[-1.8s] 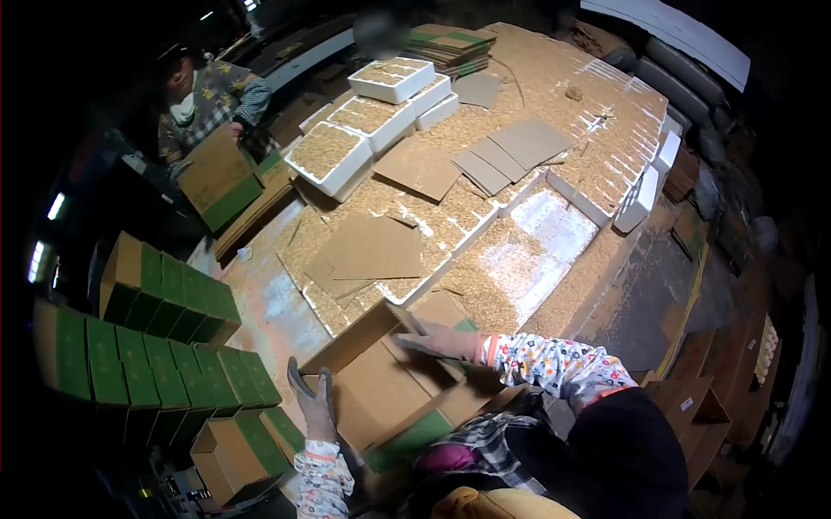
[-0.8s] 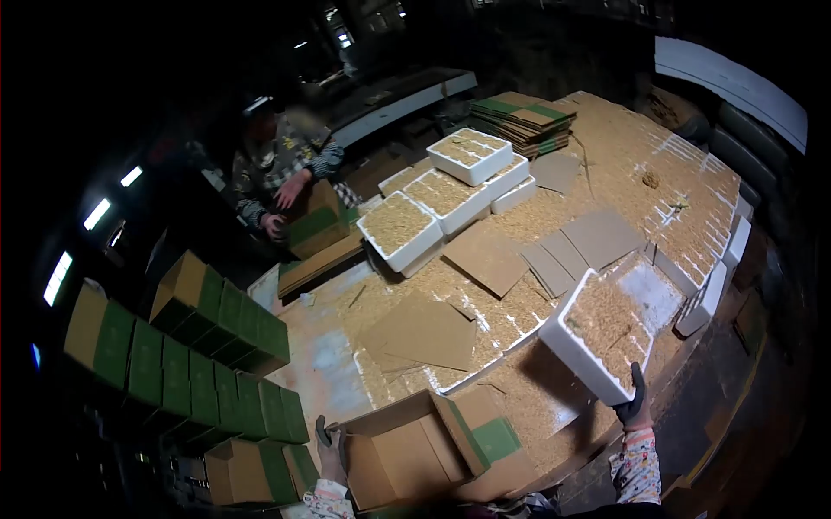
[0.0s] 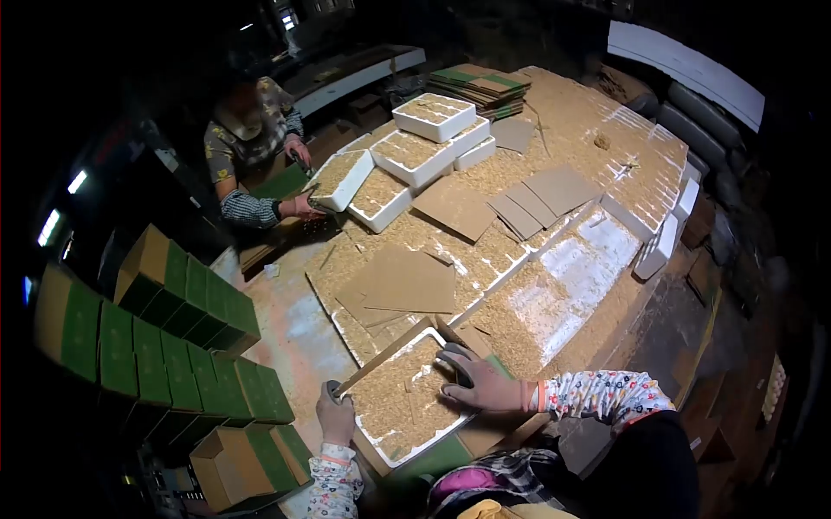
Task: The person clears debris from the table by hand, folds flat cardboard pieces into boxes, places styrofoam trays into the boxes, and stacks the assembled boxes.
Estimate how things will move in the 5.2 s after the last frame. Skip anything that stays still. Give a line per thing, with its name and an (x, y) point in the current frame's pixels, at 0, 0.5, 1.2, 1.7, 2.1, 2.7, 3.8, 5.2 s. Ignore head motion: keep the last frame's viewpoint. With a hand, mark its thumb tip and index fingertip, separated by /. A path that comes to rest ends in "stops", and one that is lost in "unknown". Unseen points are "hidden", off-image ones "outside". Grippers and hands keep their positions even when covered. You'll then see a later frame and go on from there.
green and brown cardboard box: (409, 402) (414, 390) (416, 392) (416, 392) (405, 405) (221, 470) (216, 461) (216, 461)
brown cardboard sheet: (456, 208) (449, 204) (420, 399) (416, 398) (399, 408) (223, 473) hidden hidden
green and brown cardboard box: (474, 435) (474, 435) (474, 435) (474, 435) (474, 435) (474, 435) (523, 330) (555, 320)
left hand: (349, 396)/(339, 388) (357, 390)/(343, 385) (417, 430)/(391, 398) (361, 420)/(353, 414) (352, 434)/(350, 427) (236, 510)/(234, 500) (435, 366)/(412, 363) (483, 377)/(500, 357)
right hand: (450, 385)/(449, 351) (465, 230)/(464, 229) (475, 401)/(468, 397) (459, 338)/(449, 325) (444, 372)/(438, 370) (235, 466)/(238, 456) (578, 275)/(573, 267) (587, 283)/(569, 269)

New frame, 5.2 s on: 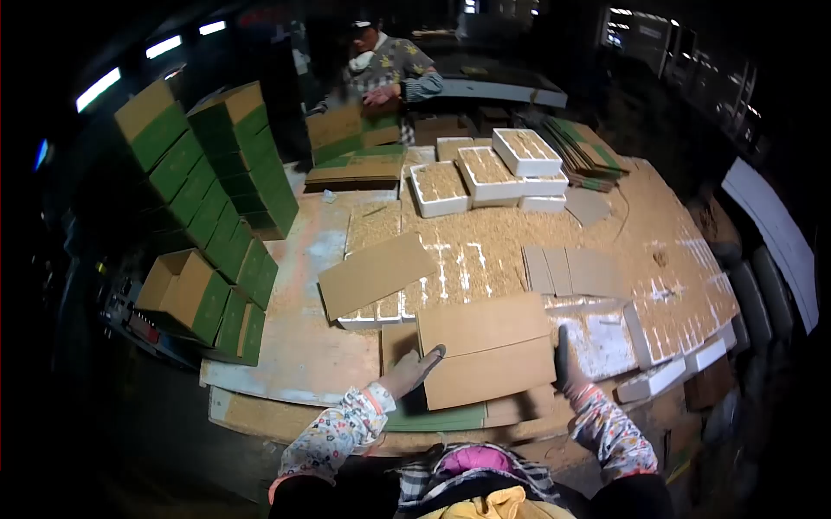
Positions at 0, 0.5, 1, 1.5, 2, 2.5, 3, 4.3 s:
green and brown cardboard box: (486, 350) (466, 349) (486, 334) (470, 344) (478, 361) (466, 378) (459, 347) (461, 344)
white styrofoam tray with husks: (660, 324) (660, 324) (649, 331) (646, 329) (514, 304) (506, 317) (459, 342) hidden
creased gray cardboard sheet: (565, 272) (565, 272) (565, 272) (565, 272) (565, 272) (565, 272) (565, 272) (467, 331)
left hand: (415, 368)/(435, 359) (418, 313)/(418, 290) (428, 306)/(422, 289) (420, 308)/(417, 290) (417, 274)/(437, 277) (421, 306)/(421, 300) (405, 312)/(407, 304) (441, 373)/(438, 334)
right hand: (547, 353)/(543, 333) (593, 324)/(592, 321) (663, 348)/(655, 360) (631, 364)/(647, 357) (564, 312)/(554, 302) (552, 316)/(549, 322) (497, 350)/(512, 347) (477, 360)/(481, 325)

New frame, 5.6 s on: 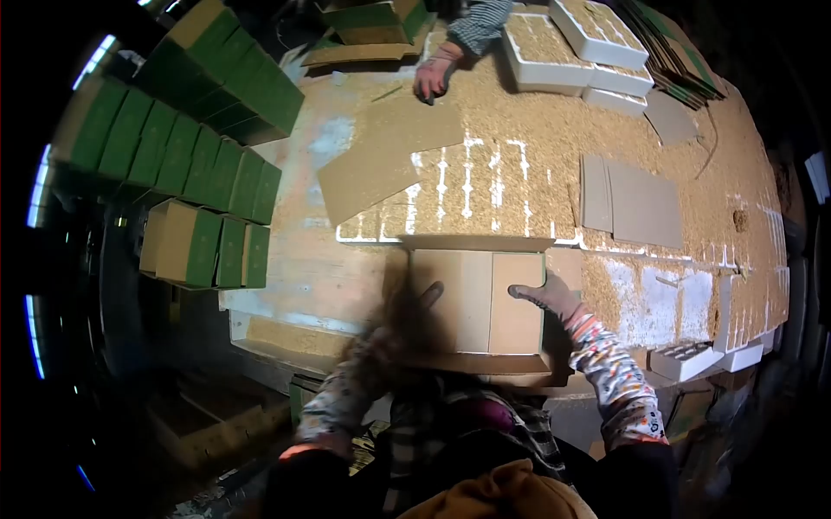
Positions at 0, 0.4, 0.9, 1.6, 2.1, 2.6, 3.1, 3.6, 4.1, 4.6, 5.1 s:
green and brown cardboard box: (476, 309) (422, 310) (169, 225) (157, 241) stops
creased gray cardboard sheet: (467, 301) (421, 306) (179, 215) (166, 230) hidden hidden hidden hidden hidden hidden hidden
green and brown cardboard box: (478, 349) (478, 349) (478, 349) (478, 349) (490, 232) (505, 255) (498, 275) (520, 278) (455, 302) (453, 304) (467, 288)
white styrofoam tray with husks: hidden hidden hidden hidden hidden hidden hidden hidden (624, 250) (629, 236) (672, 267)
creased gray cardboard sheet: hidden hidden hidden hidden hidden hidden hidden hidden (632, 206) (635, 197) (621, 231)
left hand: (422, 283)/(428, 275) (326, 330)/(330, 322) (178, 281)/(177, 283) (308, 295)/(312, 289) (357, 277)/(358, 257) (355, 279)/(354, 279) (433, 329)/(396, 278) (421, 381)/(392, 325) (410, 267)/(404, 239) (415, 258)/(409, 231) (410, 243)/(395, 220)
right hand: (525, 287)/(532, 271) (477, 306)/(470, 307) (174, 238)/(180, 218) (348, 287)/(361, 263) (446, 298)/(459, 263) (500, 276)/(526, 240) (544, 286)/(548, 275) (627, 329)/(601, 299) (635, 270)/(638, 267) (691, 237)/(690, 248) (649, 330)/(679, 309)

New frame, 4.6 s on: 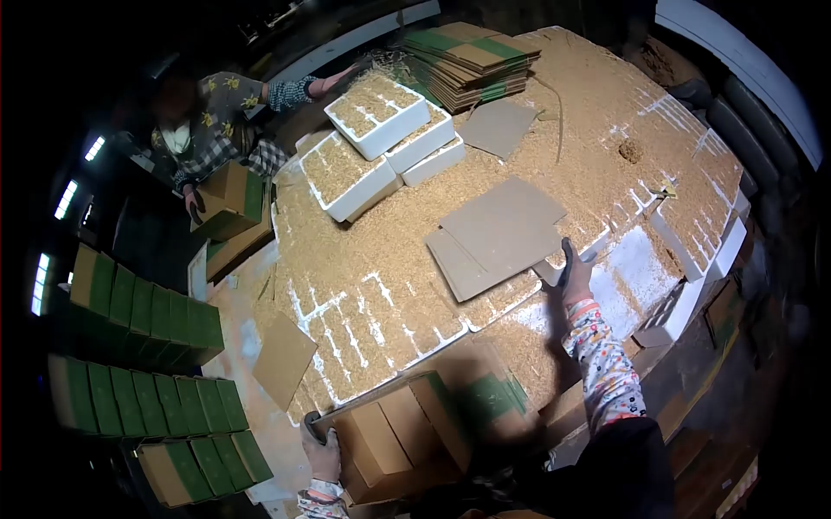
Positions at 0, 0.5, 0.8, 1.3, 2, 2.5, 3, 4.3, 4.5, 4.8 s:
green and brown cardboard box: (396, 439) (390, 435) (398, 427) (394, 447) (400, 433) (398, 443) (394, 441) (399, 445) (401, 435) (375, 441)
white styrofoam tray with husks: (509, 288) (542, 311) (438, 371) (392, 442) (398, 437) (398, 437) (398, 437) hidden hidden hidden
creased gray cardboard sheet: (491, 249) (466, 319) (474, 366) (485, 445) (517, 378) (519, 389) (527, 332) (397, 447) (394, 439) (376, 444)
left hand: (331, 430)/(314, 414) (321, 421)/(303, 408) (314, 403)/(315, 397) (329, 429)/(318, 417) (338, 426)/(319, 418) (335, 430)/(319, 421) (334, 432)/(315, 421) (326, 455)/(318, 447) (376, 447)/(358, 437) (333, 458)/(342, 451)
right hand: (568, 240)/(583, 241) (561, 379)/(579, 341) (529, 417)/(521, 391) (419, 462)/(431, 431) (529, 392)/(548, 354) (549, 442)/(529, 415) (586, 347)/(592, 338) (454, 398)/(443, 365) (428, 419)/(434, 386) (426, 430)/(419, 420)

